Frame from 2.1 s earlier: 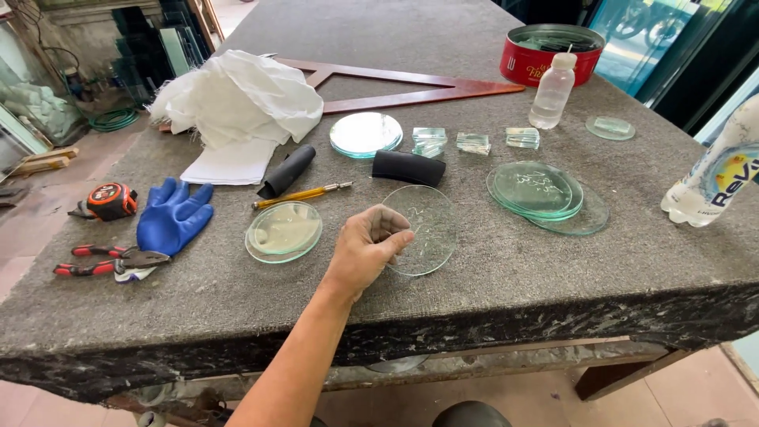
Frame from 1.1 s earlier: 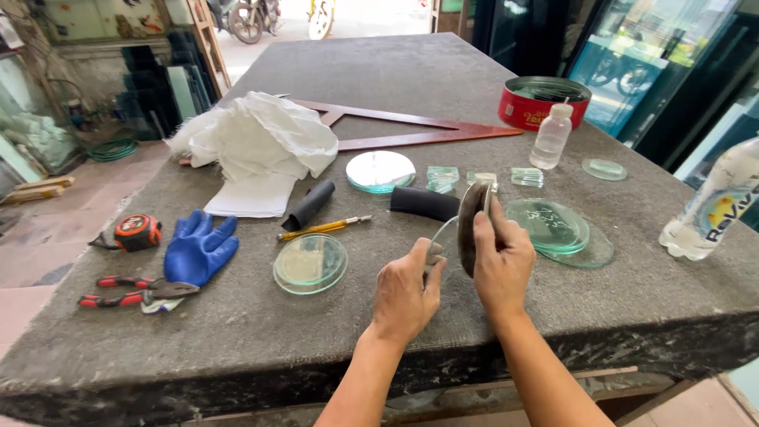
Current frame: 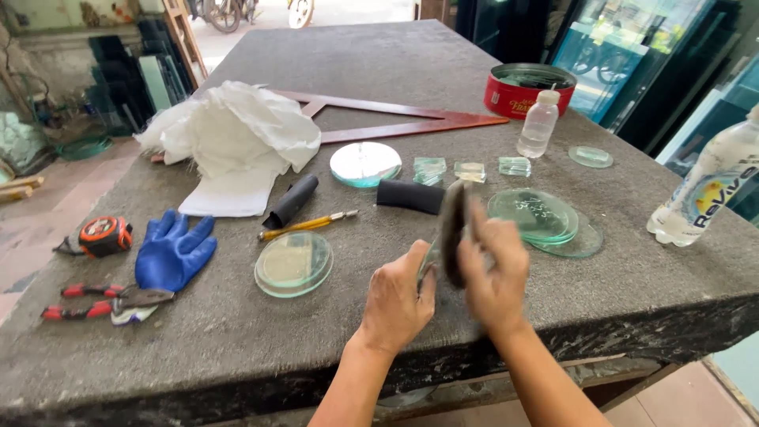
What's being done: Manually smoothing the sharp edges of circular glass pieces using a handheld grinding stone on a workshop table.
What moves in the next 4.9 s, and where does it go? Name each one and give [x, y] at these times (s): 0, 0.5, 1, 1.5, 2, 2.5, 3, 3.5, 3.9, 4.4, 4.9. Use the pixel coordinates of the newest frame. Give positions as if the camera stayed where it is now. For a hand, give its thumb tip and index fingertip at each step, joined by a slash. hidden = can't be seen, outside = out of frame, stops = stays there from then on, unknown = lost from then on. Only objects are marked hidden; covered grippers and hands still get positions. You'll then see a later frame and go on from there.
clear round glass disc: [436, 254] [431, 248] [424, 248] [411, 257] [413, 245] [407, 252] [407, 253] [404, 261] [405, 253] stops
gray round grinding stone: [455, 234] [458, 229] [449, 227] [434, 235] [443, 230] [439, 228] [430, 226] [426, 228] [428, 226] [439, 232] [439, 229]
left hand: [428, 266]/[434, 267] [431, 264]/[429, 256] [424, 258]/[428, 230] [416, 258]/[414, 255] [418, 245]/[411, 246] [417, 257]/[413, 214] [413, 254]/[406, 248] [405, 248]/[402, 246] [404, 246]/[405, 243] [408, 248]/[406, 209] [402, 249]/[392, 235]
right hand: [463, 239]/[467, 208] [471, 216]/[473, 197] [460, 222]/[459, 195] [445, 230]/[446, 205] [454, 216]/[459, 199] [444, 222]/[436, 206] [436, 237]/[443, 195] [423, 238]/[438, 195] [421, 236]/[436, 198] [448, 215]/[452, 198] [439, 228]/[445, 199]

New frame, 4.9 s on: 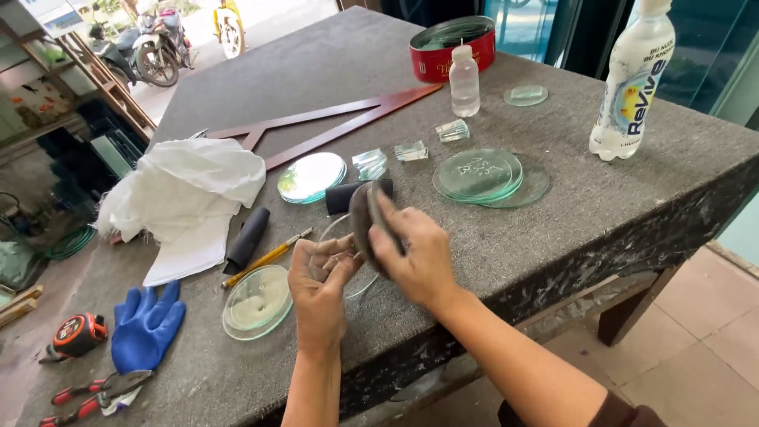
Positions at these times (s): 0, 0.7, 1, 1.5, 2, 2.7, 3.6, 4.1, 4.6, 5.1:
clear round glass disc: [349, 255] [347, 258] [340, 262] [347, 261] [325, 270] [354, 255] [345, 261] [343, 257] [330, 266] [332, 267]
gray round grinding stone: [372, 228] [371, 221] [351, 233] [368, 226] [391, 214] [372, 220] [368, 231] [365, 230] [379, 224] [339, 244]
left hand: [350, 256]/[335, 246] [346, 249]/[346, 234] [341, 256]/[341, 246] [342, 251]/[342, 241] [320, 269]/[309, 272] [358, 258]/[356, 246] [353, 265]/[345, 255] [354, 263]/[341, 234] [325, 251]/[318, 238] [328, 261]/[324, 243]
right hand: [368, 229]/[372, 195] [373, 217]/[376, 188] [351, 255]/[350, 206] [373, 222]/[370, 189] [395, 201]/[399, 181] [368, 237]/[372, 193] [369, 229]/[371, 196] [368, 232]/[367, 198] [383, 213]/[385, 185] [342, 269]/[339, 220]

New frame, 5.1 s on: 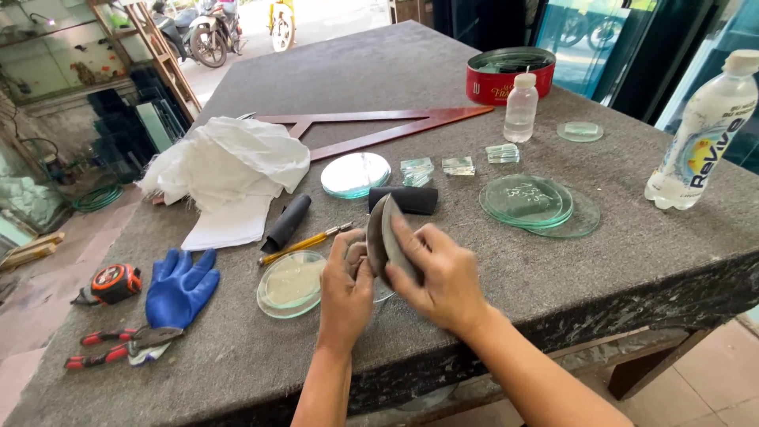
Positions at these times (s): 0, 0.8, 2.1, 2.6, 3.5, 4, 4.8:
clear round glass disc: [375, 263] [376, 261] [375, 271] [390, 292] [381, 257] [385, 256] [373, 251]
gray round grinding stone: [388, 242] [413, 234] [411, 293] [422, 255] [412, 280] [409, 268] [413, 251]
left hand: [372, 256]/[371, 238] [376, 255]/[370, 254] [357, 252]/[351, 232] [384, 262]/[388, 240] [350, 246]/[343, 235] [358, 250]/[354, 242] [354, 245]/[357, 232]
right hand: [387, 267]/[392, 219] [416, 227]/[419, 196] [420, 324]/[398, 281] [434, 261]/[417, 232] [415, 311]/[395, 269] [416, 284]/[405, 248] [414, 276]/[405, 236]

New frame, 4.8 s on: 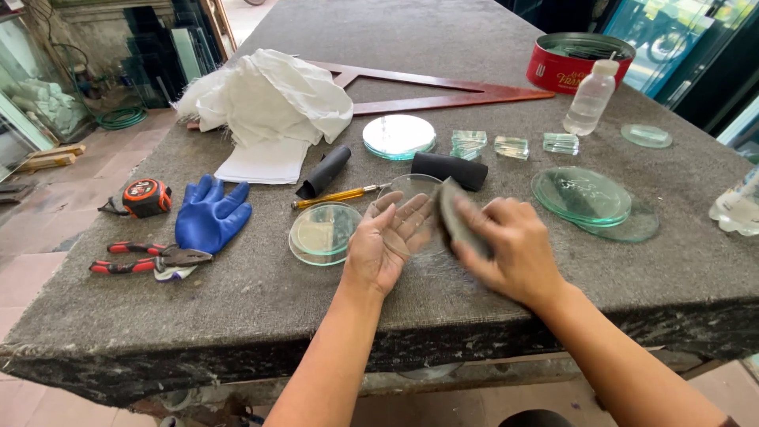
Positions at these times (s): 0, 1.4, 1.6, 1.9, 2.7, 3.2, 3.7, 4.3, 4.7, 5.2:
clear round glass disc: [410, 215] [458, 270] [461, 264] [462, 249] [468, 212] [460, 223] [447, 226] stops
gray round grinding stone: [460, 221] [513, 200] [507, 206] [504, 207] [471, 211] [486, 208] [471, 213] [475, 206] [488, 205] [482, 207]
left hand: [393, 205]/[398, 193] [484, 313]/[420, 234] [481, 306]/[418, 215] [484, 284]/[411, 206] [463, 223]/[454, 216] [459, 232]/[456, 227] [451, 230]/[449, 206] [457, 229]/[455, 216] [450, 228]/[449, 217] [453, 232]/[455, 206]
right hand: [456, 246]/[454, 204] [523, 196]/[525, 167] [518, 199]/[521, 169] [514, 198]/[517, 171] [470, 240]/[479, 188] [492, 213]/[497, 176] [476, 210]/[480, 179] [472, 213]/[486, 172] [491, 194]/[497, 174] [482, 210]/[492, 175]

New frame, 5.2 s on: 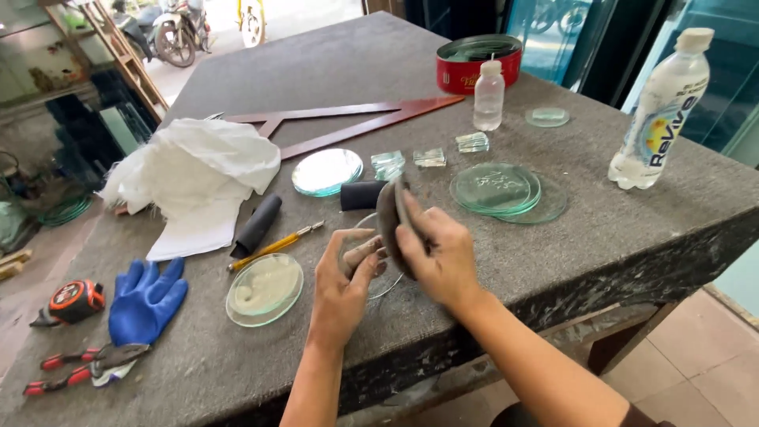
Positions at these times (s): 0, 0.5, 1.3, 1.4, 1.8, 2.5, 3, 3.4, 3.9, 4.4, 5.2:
clear round glass disc: [372, 255] [366, 247] [357, 252] [357, 253] [362, 253] [376, 246] [377, 245] [369, 251] [369, 249] [378, 248] [371, 253]
gray round grinding stone: [397, 227] [420, 223] [385, 228] [392, 227] [415, 221] [391, 219] [410, 217] [380, 230] [382, 222] [400, 216] [398, 223]
left hand: [378, 257]/[375, 231] [366, 248]/[349, 230] [357, 251]/[352, 218] [356, 247]/[352, 226] [358, 246]/[350, 240] [380, 248]/[374, 227] [378, 244]/[376, 229] [372, 252]/[365, 256] [374, 251]/[369, 246] [379, 254]/[379, 245] [376, 259]/[369, 243]
right hand: [396, 230]/[400, 195] [424, 200]/[430, 187] [382, 233]/[382, 194] [391, 219]/[394, 187] [416, 198]/[424, 187] [390, 225]/[400, 187] [410, 201]/[420, 185] [380, 241]/[383, 194] [382, 225]/[380, 193] [397, 213]/[404, 186] [398, 215]/[401, 192]

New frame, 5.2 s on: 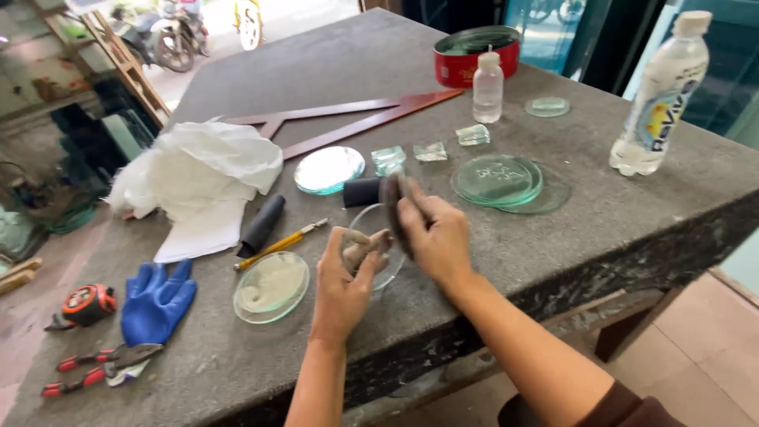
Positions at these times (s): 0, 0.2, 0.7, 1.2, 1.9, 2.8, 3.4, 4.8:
clear round glass disc: [374, 247] [374, 245] [368, 241] [382, 227] [371, 241] [373, 230] [373, 239] [274, 277]
gray round grinding stone: [400, 216] [413, 216] [415, 203] [416, 196] [393, 222] [415, 213] [433, 212] [398, 243]
left hand: [379, 252]/[371, 237] [375, 251]/[357, 204] [363, 233]/[359, 223] [380, 229]/[382, 210] [382, 231]/[370, 213] [376, 229]/[370, 228] [362, 231]/[348, 204] [259, 262]/[244, 256]
right hand: [399, 208]/[402, 185] [416, 190]/[420, 182] [419, 188]/[427, 172] [415, 191]/[425, 166] [405, 200]/[402, 166] [416, 192]/[409, 193] [430, 184]/[432, 171] [393, 264]/[400, 226]

